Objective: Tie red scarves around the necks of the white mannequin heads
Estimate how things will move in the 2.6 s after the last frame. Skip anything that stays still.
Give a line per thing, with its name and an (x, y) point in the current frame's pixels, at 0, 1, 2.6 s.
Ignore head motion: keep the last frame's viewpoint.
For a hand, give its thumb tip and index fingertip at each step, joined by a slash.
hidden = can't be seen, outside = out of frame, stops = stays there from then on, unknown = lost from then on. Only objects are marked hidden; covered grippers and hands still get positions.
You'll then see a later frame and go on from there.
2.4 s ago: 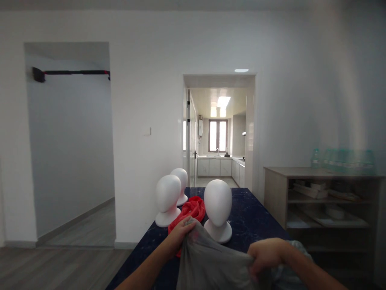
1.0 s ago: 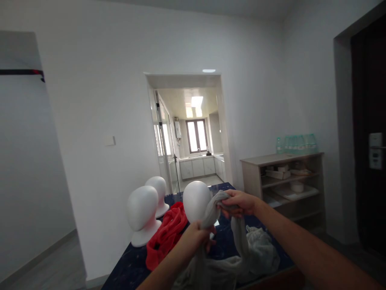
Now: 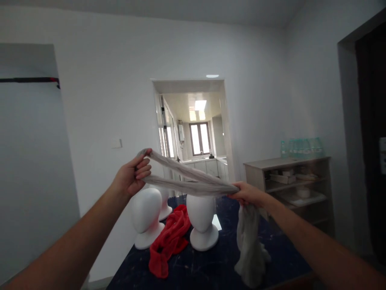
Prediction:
gray scarf: (223, 188) (224, 212) (177, 247)
left hand: (145, 157)/(151, 152) (157, 172)/(164, 172) (178, 226)/(185, 225)
right hand: (228, 198)/(228, 197) (248, 200)/(247, 207) outside/(167, 287)

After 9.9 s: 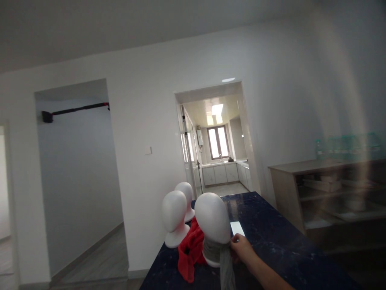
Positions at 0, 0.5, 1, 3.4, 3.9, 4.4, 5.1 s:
gray scarf: (222, 258) (229, 254) (217, 254) (250, 203) (258, 207) stops
white mannequin head: (213, 224) (213, 224) (212, 226) (251, 188) stops
coral red scarf: (191, 250) (191, 250) (191, 250) (191, 250) (191, 250) (191, 250) (198, 235)
right hand: (227, 240)/(232, 242) (235, 273)/(233, 263) (218, 256)/(219, 233) (246, 197)/(260, 195) (256, 212)/(263, 204) (257, 235)/(259, 227) (252, 239)/(251, 238)

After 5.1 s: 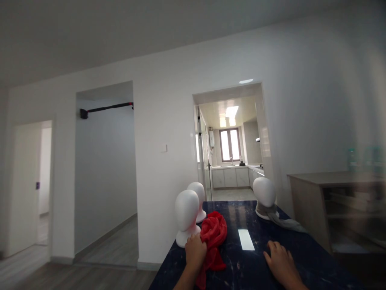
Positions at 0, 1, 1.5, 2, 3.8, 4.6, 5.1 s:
white mannequin head: (188, 216) (187, 216) (186, 216) (202, 215) (241, 232) (239, 229) (238, 227)
coral red scarf: (210, 238) hidden hidden (330, 273) (333, 274) (328, 269) (316, 264)
left hand: (202, 240)/(203, 238) (191, 236)/(183, 228) (191, 228)/(182, 224) (214, 232)/(205, 225) (246, 272)/(234, 238) (245, 266)/(235, 239) (222, 259)/(223, 270)

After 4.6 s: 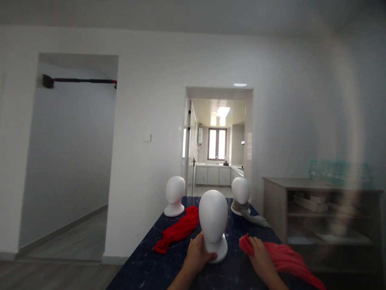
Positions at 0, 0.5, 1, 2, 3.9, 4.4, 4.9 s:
coral red scarf: (280, 258) (273, 254) (273, 253) (276, 256) (248, 281) (215, 263) (214, 268)
left hand: (214, 257)/(208, 233) (193, 251)/(192, 261) (194, 251)/(193, 262) (195, 251)/(193, 263) (206, 256)/(207, 256) (182, 249)/(185, 246) unknown
right hand: (252, 251)/(245, 241) (253, 254)/(244, 242) (254, 255)/(244, 241) (253, 255)/(243, 242) (220, 285)/(215, 253) (259, 268)/(254, 271) (265, 275)/(261, 277)

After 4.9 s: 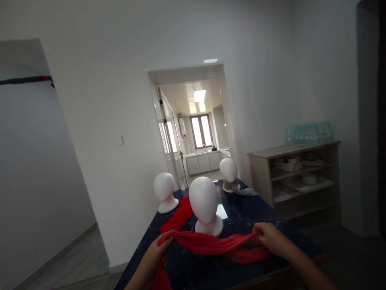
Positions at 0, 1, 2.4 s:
coral red scarf: (212, 246) (226, 249) (218, 191)
right hand: (255, 237)/(253, 239) (261, 228)/(259, 223) (228, 204)/(227, 204)

